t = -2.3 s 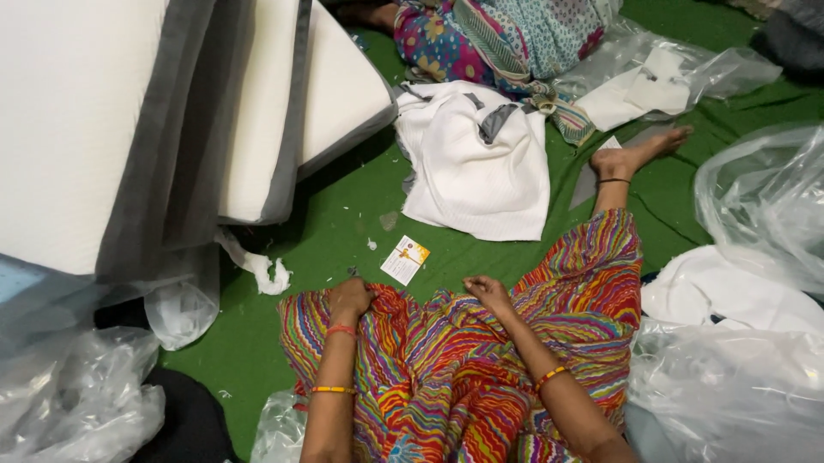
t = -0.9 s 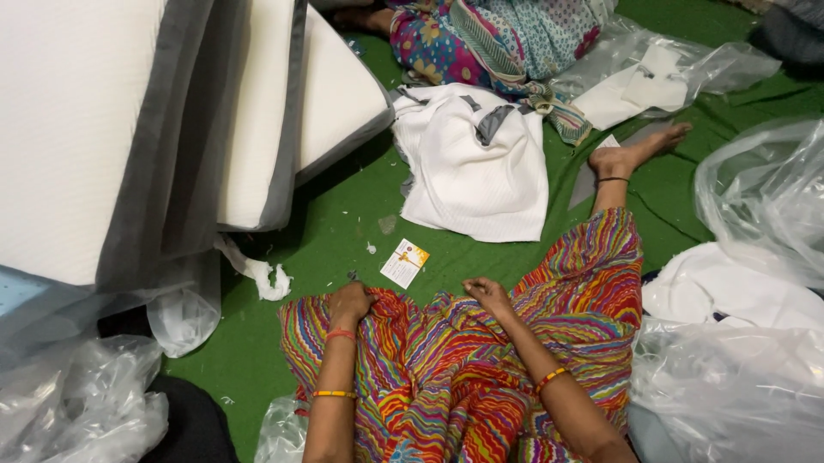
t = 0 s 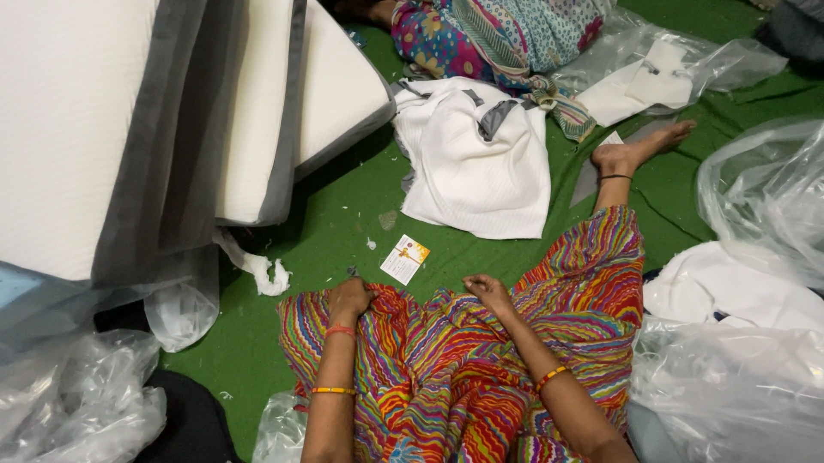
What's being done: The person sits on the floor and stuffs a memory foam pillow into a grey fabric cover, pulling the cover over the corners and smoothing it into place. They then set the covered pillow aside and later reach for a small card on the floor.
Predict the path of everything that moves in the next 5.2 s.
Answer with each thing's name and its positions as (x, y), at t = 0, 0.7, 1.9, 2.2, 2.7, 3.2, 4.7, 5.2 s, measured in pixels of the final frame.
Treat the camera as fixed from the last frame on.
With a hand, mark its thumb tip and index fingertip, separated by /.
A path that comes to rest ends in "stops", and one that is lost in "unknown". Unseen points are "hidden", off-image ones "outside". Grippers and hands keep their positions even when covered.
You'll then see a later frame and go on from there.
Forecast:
left hand: (378, 293)/(361, 290) (378, 294)/(360, 291) (390, 299)/(381, 295) (457, 338)/(457, 318) outside outside outside outside

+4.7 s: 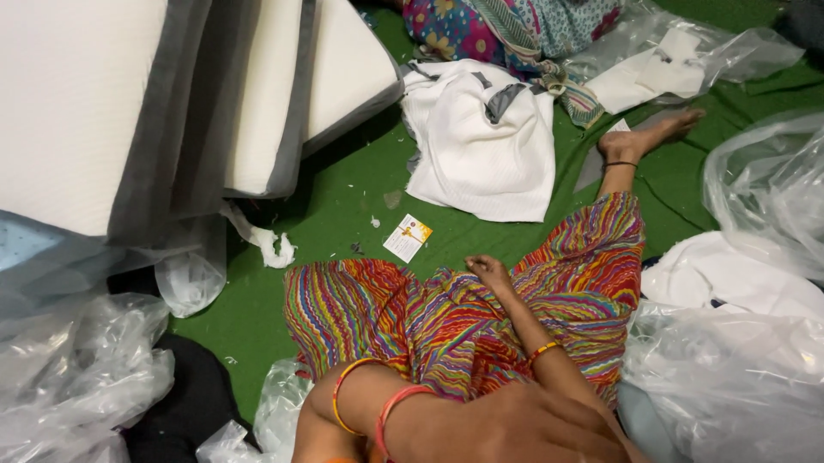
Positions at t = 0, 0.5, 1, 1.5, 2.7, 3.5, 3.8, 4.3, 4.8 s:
left hand: outside (495, 452)/(522, 443) (352, 257)/(329, 234) (361, 271)/(353, 274) (371, 270)/(360, 267) (377, 266)/(366, 263) stops
right hand: (468, 262)/(466, 258) (470, 262)/(469, 258) (469, 262)/(467, 258) (466, 259)/(465, 256) (457, 272)/(457, 267) (574, 223)/(625, 201) (577, 227)/(623, 217) (568, 233)/(636, 214) (569, 231)/(637, 213)

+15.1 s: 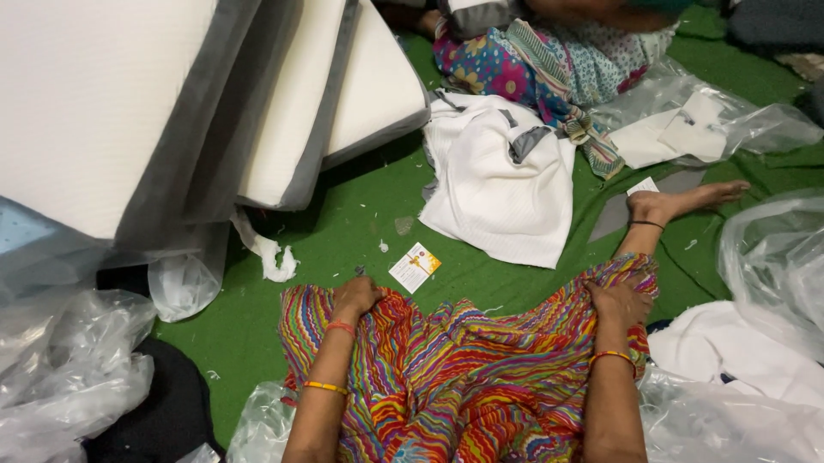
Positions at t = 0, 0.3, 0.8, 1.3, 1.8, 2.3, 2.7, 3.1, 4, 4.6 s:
left hand: (385, 296)/(372, 292) (385, 293)/(374, 291) (385, 293)/(373, 290) (385, 291)/(373, 287) (386, 291)/(376, 286) (390, 291)/(378, 285) (392, 291)/(380, 285) (390, 293)/(379, 286) (391, 294)/(380, 289) (278, 380)/(248, 363)

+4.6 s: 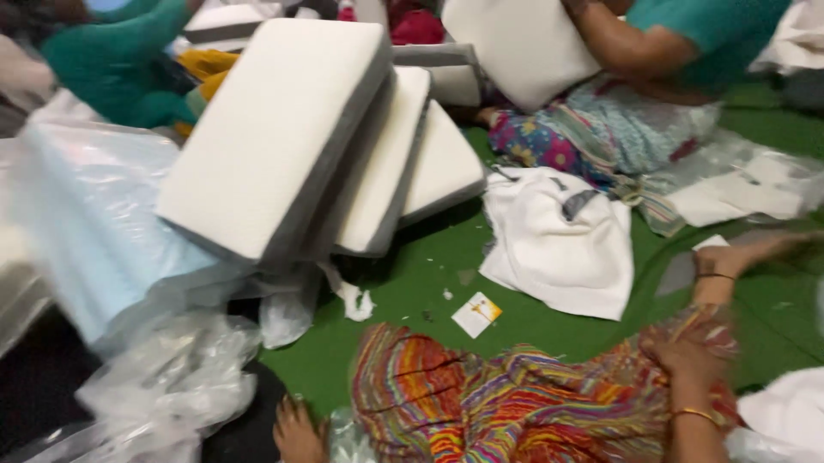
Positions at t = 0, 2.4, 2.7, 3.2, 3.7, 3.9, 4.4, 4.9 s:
right hand: (634, 332)/(706, 308) (518, 348)/(492, 337) (506, 329)/(490, 319) (539, 316)/(533, 300) (543, 314)/(536, 301) (540, 315)/(534, 300) (537, 316)/(530, 301) (523, 314)/(514, 300)

